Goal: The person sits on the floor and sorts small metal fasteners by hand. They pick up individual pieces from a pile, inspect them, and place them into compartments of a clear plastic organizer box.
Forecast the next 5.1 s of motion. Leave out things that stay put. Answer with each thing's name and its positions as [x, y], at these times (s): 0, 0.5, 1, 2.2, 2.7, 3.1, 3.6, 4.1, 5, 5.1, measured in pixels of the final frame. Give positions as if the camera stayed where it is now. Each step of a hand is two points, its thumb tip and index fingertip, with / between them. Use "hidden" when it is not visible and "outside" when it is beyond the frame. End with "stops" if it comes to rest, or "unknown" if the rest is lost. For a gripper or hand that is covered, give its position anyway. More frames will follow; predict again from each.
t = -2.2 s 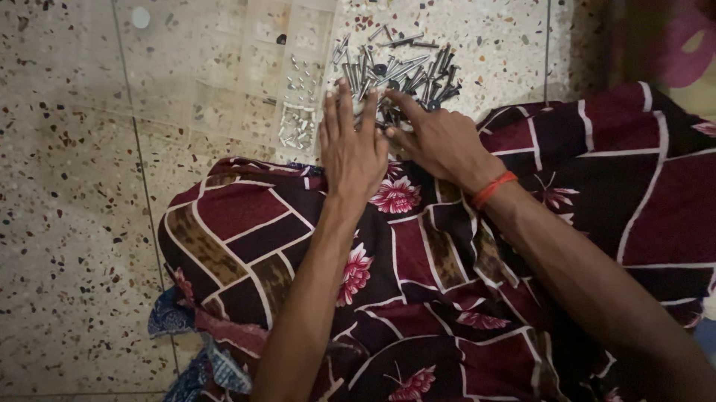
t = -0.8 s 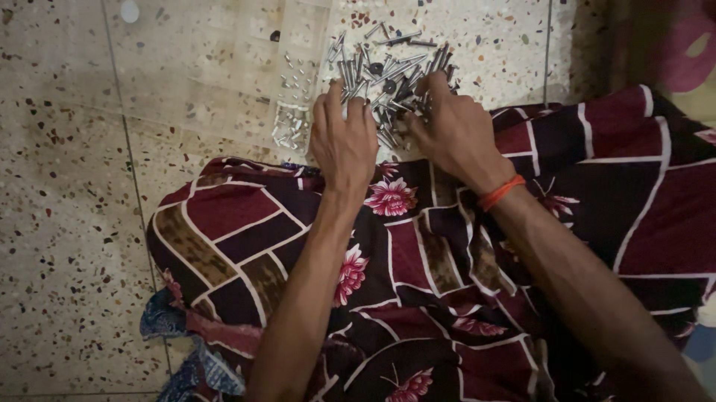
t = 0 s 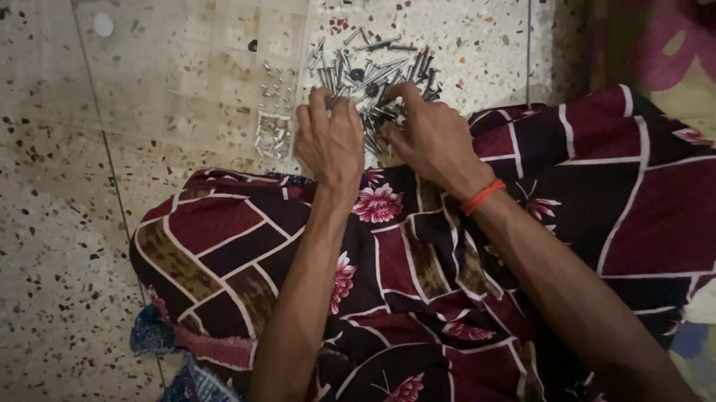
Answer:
small silver screw: hidden hidden hidden [352, 104] [367, 109] [362, 106] [359, 116] hidden hidden hidden
left hand: [353, 105]/[343, 104] [352, 100]/[345, 102] [350, 105]/[348, 95] [364, 112]/[354, 93] [363, 115]/[365, 106] [355, 116]/[355, 105] [356, 118]/[351, 111] [206, 123]/[212, 105] [228, 112]/[225, 105] [225, 113]/[220, 106]
right hand: [384, 126]/[392, 97] [386, 129]/[396, 97] [386, 126]/[393, 95] [376, 122]/[367, 103] [380, 114]/[373, 107] [377, 113]/[372, 105] [367, 129]/[366, 120] [361, 132]/[359, 121] [363, 138]/[359, 127] [363, 139]/[359, 128]

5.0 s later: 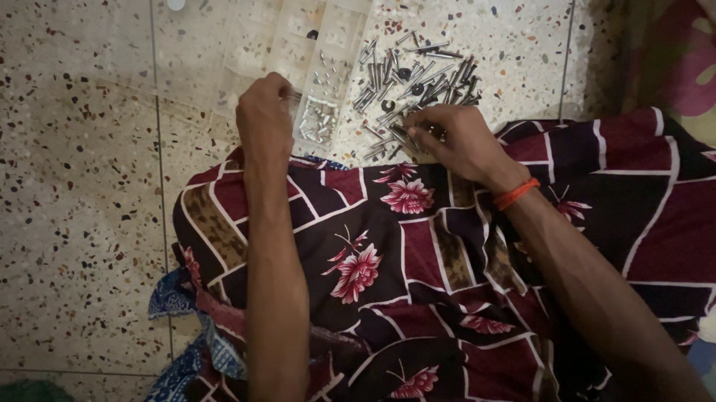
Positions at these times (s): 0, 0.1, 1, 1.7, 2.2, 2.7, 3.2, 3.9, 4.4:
left hand: [286, 97]/[285, 90] [282, 98]/[280, 91] [280, 101]/[287, 104] [271, 103]/[279, 97] [279, 100]/[288, 99] [281, 99]/[289, 98] [279, 103]/[289, 101] [276, 93]/[258, 72] [350, 104]/[327, 71]
right hand: [411, 133]/[407, 123] [411, 133]/[407, 124] [413, 134]/[408, 125] [414, 137]/[408, 127] [409, 139]/[407, 127] [410, 140]/[406, 129] [410, 140]/[406, 130] [417, 132]/[409, 125] [452, 105]/[444, 96]

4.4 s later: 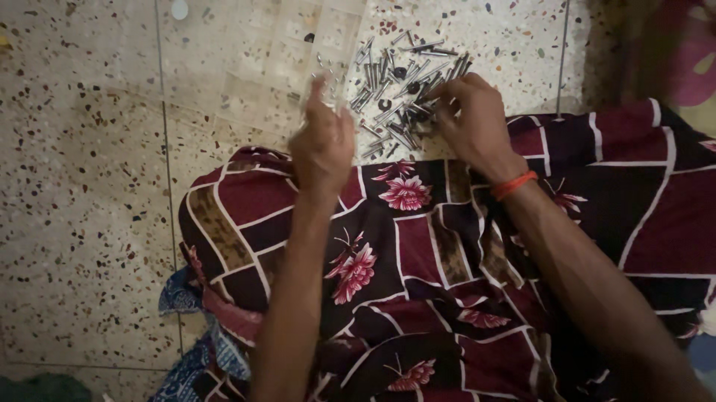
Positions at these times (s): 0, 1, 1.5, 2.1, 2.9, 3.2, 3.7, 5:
left hand: [343, 107]/[319, 77] [389, 137]/[390, 114] [408, 136]/[379, 100] [404, 138]/[376, 102] [403, 134]/[369, 106] [393, 134]/[366, 109] [390, 136]/[371, 118] [375, 138]/[374, 129]
right hand: [442, 106]/[434, 98] [464, 131]/[460, 125] [450, 112]/[448, 109] [436, 119]/[437, 99] [439, 110]/[441, 89] [439, 109]/[441, 91] [438, 111]/[438, 94] [435, 114]/[436, 97]

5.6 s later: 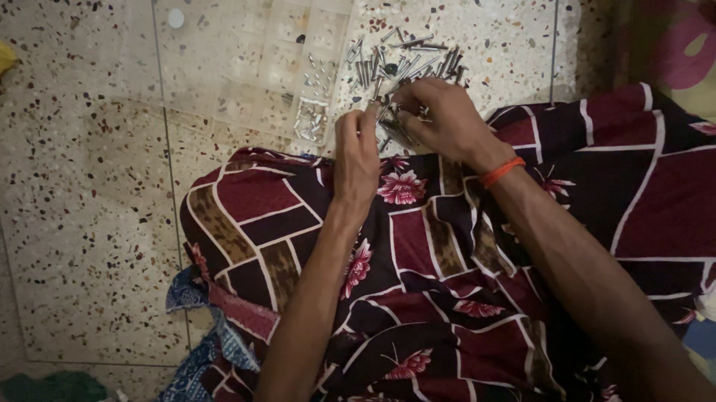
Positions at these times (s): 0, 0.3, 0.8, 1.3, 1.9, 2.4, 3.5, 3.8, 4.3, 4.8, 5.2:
small silver screw: hidden [390, 123] [390, 121] [391, 119] [386, 120] [386, 119] [279, 106] stops
left hand: [369, 131]/[373, 108] [375, 128]/[388, 126] [383, 130]/[387, 114] [377, 129]/[383, 115] [379, 126]/[380, 114] [376, 125]/[378, 113] [270, 111]/[273, 112] stops
right hand: [405, 118]/[400, 100] [397, 132]/[391, 119] [404, 119]/[404, 116] [398, 120]/[401, 116] [399, 125]/[402, 120] [399, 125]/[396, 113] [397, 130]/[392, 114] [397, 129]/[393, 119] [398, 131]/[394, 117] stops

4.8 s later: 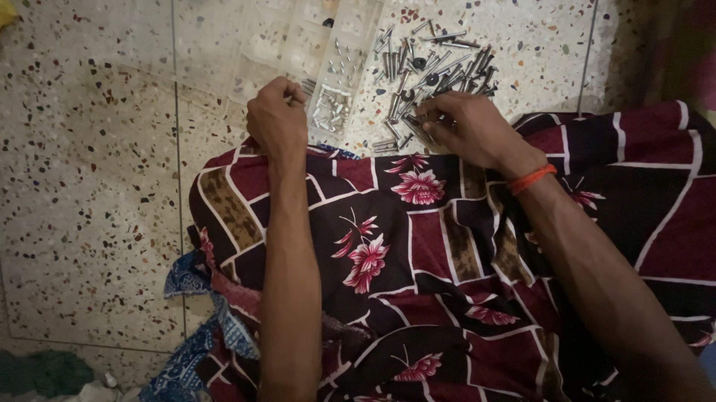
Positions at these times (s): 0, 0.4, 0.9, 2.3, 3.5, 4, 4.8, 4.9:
left hand: [294, 95]/[298, 95] [295, 94]/[296, 96] [296, 91]/[294, 94] [396, 126]/[374, 75] [444, 160]/[403, 85] [434, 147]/[394, 85] [425, 145]/[387, 85] [425, 143]/[387, 84]
right hand: [430, 128]/[423, 111] [431, 129]/[421, 111] [431, 128]/[423, 110] [433, 123]/[427, 109] [432, 123]/[430, 99] [424, 125]/[444, 48] [420, 135]/[427, 68] [422, 131]/[426, 68]

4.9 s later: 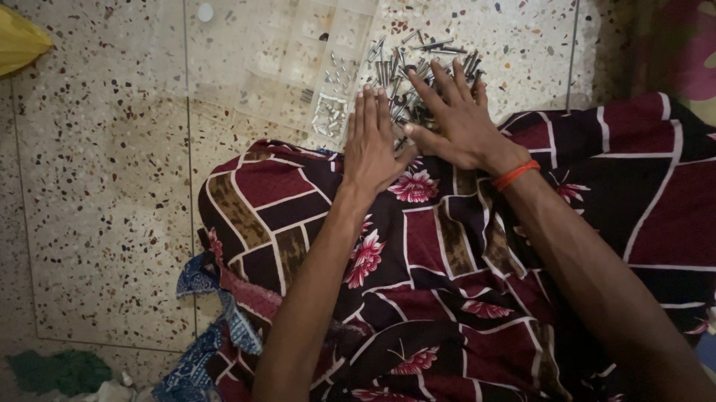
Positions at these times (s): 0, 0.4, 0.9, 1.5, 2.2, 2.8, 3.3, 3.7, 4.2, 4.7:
left hand: [417, 145]/[378, 90] [420, 143]/[378, 91] [412, 143]/[375, 90] [417, 140]/[381, 92] [415, 142]/[383, 89] [416, 142]/[382, 92] [414, 140]/[382, 88] [415, 142]/[386, 91] [388, 132]/[383, 97] [377, 136]/[378, 117]
right hand: [409, 131]/[412, 74] [410, 118]/[415, 71] [416, 118]/[425, 90] [422, 114]/[426, 94] [422, 117]/[425, 99] stops

